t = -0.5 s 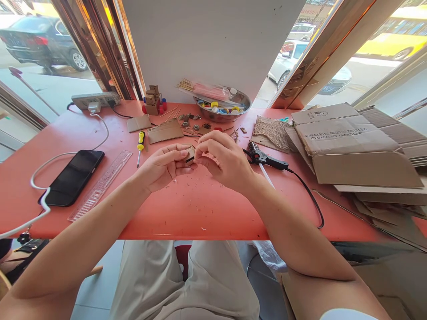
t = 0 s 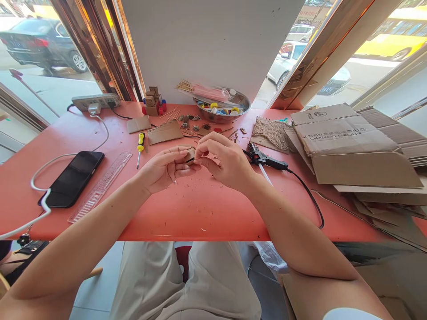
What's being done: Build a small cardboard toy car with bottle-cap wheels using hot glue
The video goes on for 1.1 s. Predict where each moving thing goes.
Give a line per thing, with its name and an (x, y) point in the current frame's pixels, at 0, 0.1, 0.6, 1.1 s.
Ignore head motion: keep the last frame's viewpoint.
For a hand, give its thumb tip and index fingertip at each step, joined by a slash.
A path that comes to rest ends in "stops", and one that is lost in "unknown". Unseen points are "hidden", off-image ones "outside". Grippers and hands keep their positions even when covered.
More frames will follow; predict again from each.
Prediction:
left hand: (191, 154)/(187, 155) (190, 151)/(185, 155) (193, 154)/(197, 141) (193, 154)/(196, 141)
right hand: (196, 155)/(197, 164) (196, 154)/(198, 162) (188, 150)/(202, 151) (187, 153)/(203, 151)

